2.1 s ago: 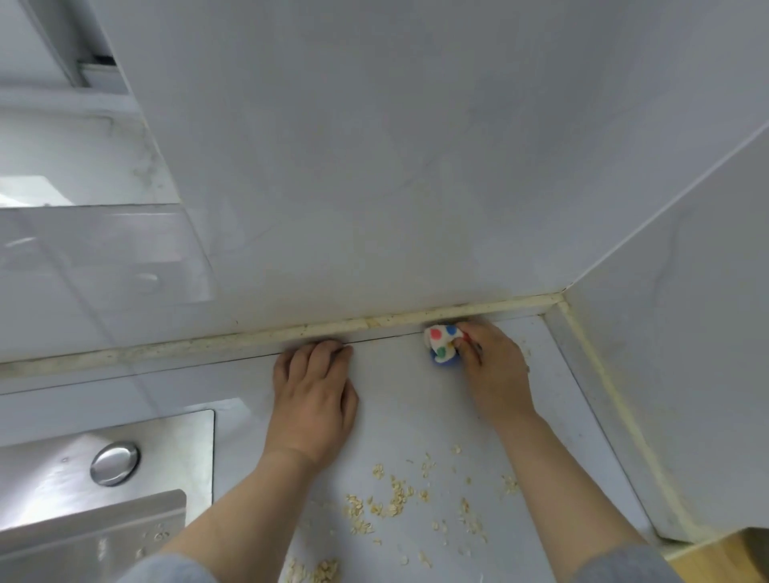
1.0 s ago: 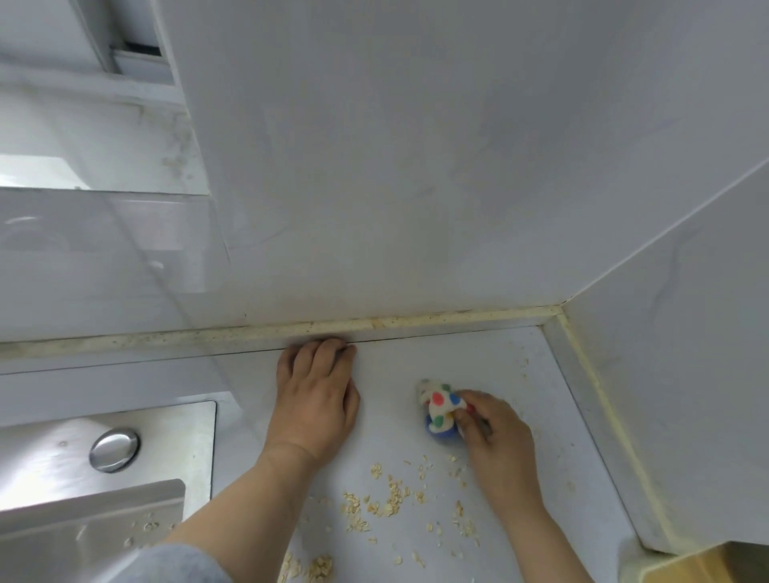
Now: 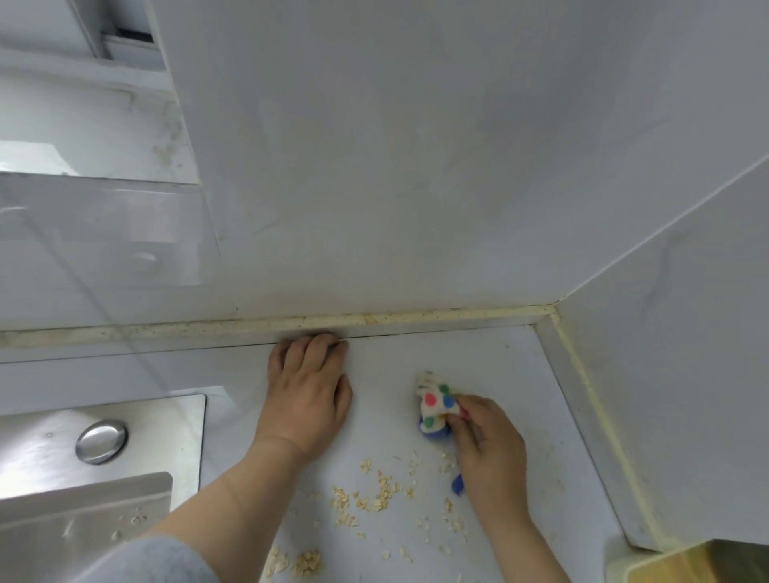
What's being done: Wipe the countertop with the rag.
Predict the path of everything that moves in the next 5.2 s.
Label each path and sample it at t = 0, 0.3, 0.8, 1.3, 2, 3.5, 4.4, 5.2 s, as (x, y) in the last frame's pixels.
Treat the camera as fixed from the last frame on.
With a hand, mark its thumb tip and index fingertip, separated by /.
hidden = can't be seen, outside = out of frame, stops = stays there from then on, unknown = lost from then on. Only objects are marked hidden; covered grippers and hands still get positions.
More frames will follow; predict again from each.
polka-dot rag with blue trim: (435, 408) (516, 336) (460, 378) (536, 361) (537, 386) (549, 444) (590, 488) (516, 499)
left hand: (339, 376)/(337, 353) (339, 378)/(337, 354) (341, 377)/(337, 352) (410, 375)/(407, 350) (415, 377)/(411, 350) (417, 377)/(414, 349) stops
right hand: (460, 414)/(448, 400) (539, 349)/(532, 335) (475, 387)/(470, 364) (564, 371)/(540, 356) (561, 405)/(551, 381) (570, 464)/(568, 440) (630, 521)/(611, 492) (549, 530)/(529, 498)

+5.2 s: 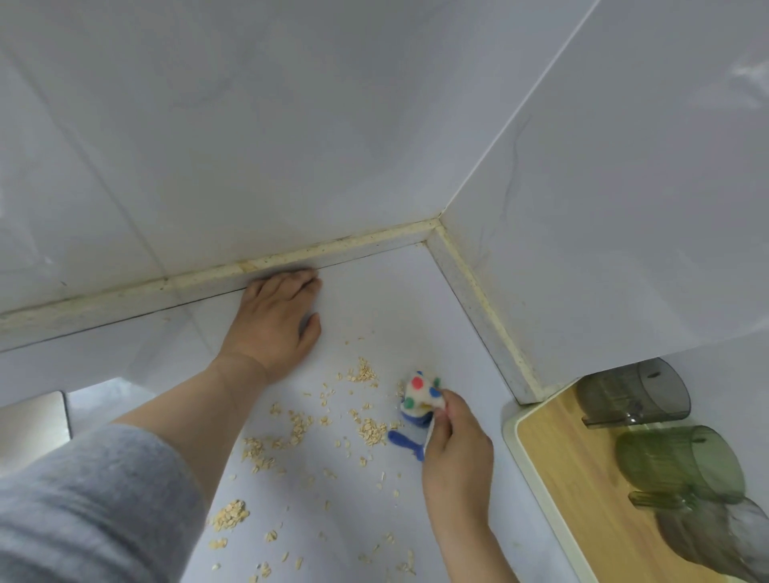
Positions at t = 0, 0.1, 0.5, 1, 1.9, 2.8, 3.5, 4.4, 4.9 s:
polka-dot rag with blue trim: (421, 397) (439, 387) (430, 415) (348, 314) (403, 346) (289, 386) (206, 429) (130, 541) (87, 571)
left hand: (315, 315)/(313, 287) (316, 313)/(313, 284) (303, 329)/(295, 306) (176, 381)/(167, 352) (174, 384)/(166, 348) (132, 442)/(104, 402) (85, 512)/(67, 459) (14, 570)/outside outside
right hand: (450, 412)/(431, 392) (465, 396)/(450, 380) (455, 428)/(439, 402) (379, 309)/(354, 294) (432, 345)/(408, 338) (319, 386)/(292, 373) (242, 415)/(207, 406) (174, 518)/(130, 508) (117, 573)/(116, 542)

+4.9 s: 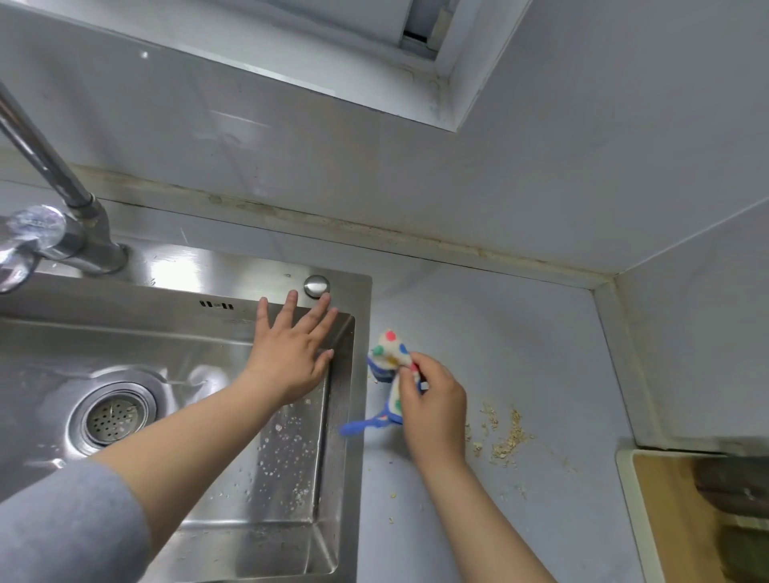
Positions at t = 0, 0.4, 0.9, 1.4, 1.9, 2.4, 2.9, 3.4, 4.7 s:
polka-dot rag with blue trim: (390, 361) (390, 365) (369, 416) (388, 446) (438, 447) (387, 503) (485, 396) (410, 371) (513, 413)
left hand: (337, 345)/(335, 299) (328, 344)/(332, 301) (341, 354)/(332, 302) (371, 400)/(371, 351) (370, 399)/(372, 351) (370, 401)/(370, 352) (387, 396)/(364, 353) (383, 394)/(366, 353) (440, 416)/(426, 375)
right hand: (407, 368)/(403, 356) (401, 371)/(404, 364) (378, 429)/(380, 415) (405, 459)/(402, 443) (450, 459)/(450, 443) (397, 521)/(397, 504) (507, 410)/(494, 398) (434, 375)/(418, 363) (532, 418)/(518, 406)

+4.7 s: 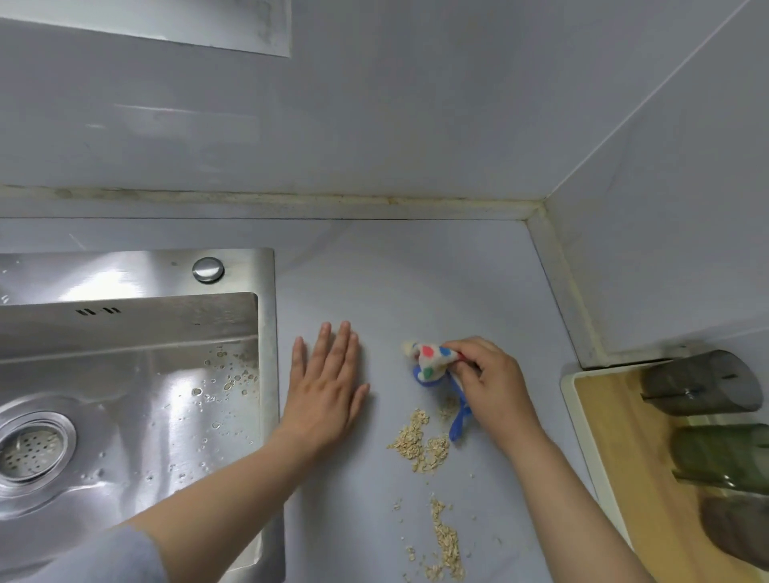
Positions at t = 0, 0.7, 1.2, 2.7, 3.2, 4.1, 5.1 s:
polka-dot rag with blue trim: (434, 362) (423, 416) (485, 362) (387, 414) (439, 413) (431, 483) outside
loose oat flakes: (422, 447) (429, 451) (463, 474) stops
left hand: (363, 381)/(347, 341) (367, 381)/(353, 339) (366, 380)/(352, 338) (304, 410)/(295, 370) (298, 414)/(285, 374) (296, 422)/(287, 371) (323, 491)/(320, 432)
right hand: (454, 363)/(437, 353) (448, 415)/(427, 406) (505, 376)/(495, 365) (403, 430)/(402, 409) (443, 434)/(443, 414) (434, 513)/(437, 489) outside

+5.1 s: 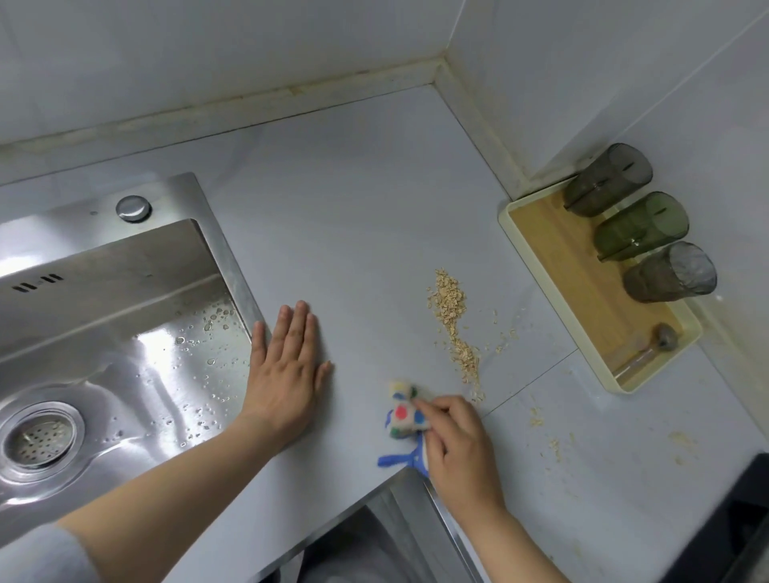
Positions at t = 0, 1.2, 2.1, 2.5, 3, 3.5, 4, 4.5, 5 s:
polka-dot rag with blue trim: (405, 416) (404, 267) (487, 342) (449, 278) (495, 390) (509, 278) (518, 379) (542, 327) (551, 392)
loose oat flakes: (452, 319) (452, 319) (452, 319) (452, 319) (501, 430) (482, 419) stops
left hand: (323, 359)/(304, 319) (366, 327)/(333, 297) (415, 366)/(375, 316) (404, 364)/(373, 322) (427, 365)/(378, 309) (436, 352)/(397, 328) (455, 356)/(411, 308) (444, 352)/(411, 309) (445, 351)/(409, 310)
right hand: (437, 423)/(416, 398) (427, 266)/(406, 257) (516, 338)/(490, 329) (473, 274)/(452, 266) (515, 388)/(492, 379) (531, 276)/(516, 267) (540, 382)/(521, 364) (563, 337)/(555, 318) (577, 397)/(561, 381)

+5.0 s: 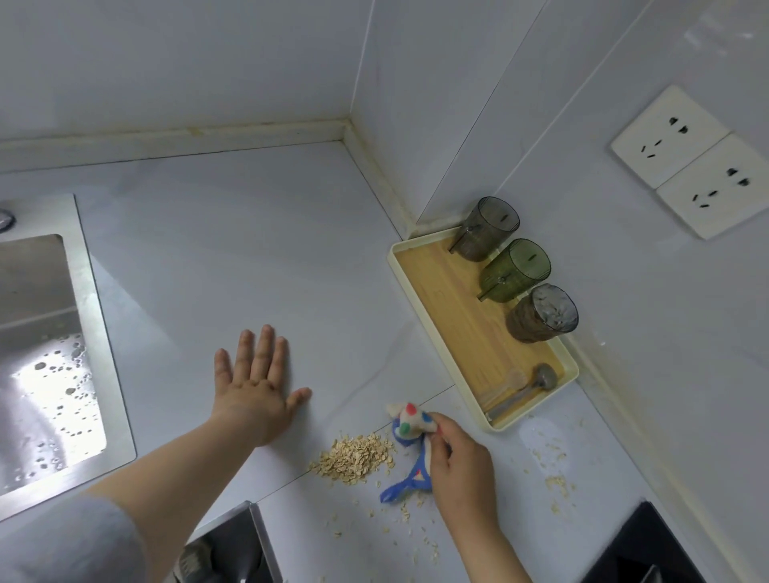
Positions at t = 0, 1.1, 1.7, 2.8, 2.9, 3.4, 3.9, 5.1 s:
polka-dot rag with blue trim: (412, 426) (522, 436) (614, 413) (541, 454) (570, 438) (495, 464) (619, 426) (564, 463)
left hand: (306, 379)/(274, 335) (393, 376)/(380, 326) (458, 417)/(432, 345) (462, 417)/(431, 346) stops
right hand: (435, 431)/(424, 414) (540, 459)/(528, 445) (635, 429)/(623, 426) (556, 468)/(548, 448) (583, 455)/(578, 436) (512, 477)/(495, 448) (642, 443)/(627, 419) (575, 485)/(573, 452)

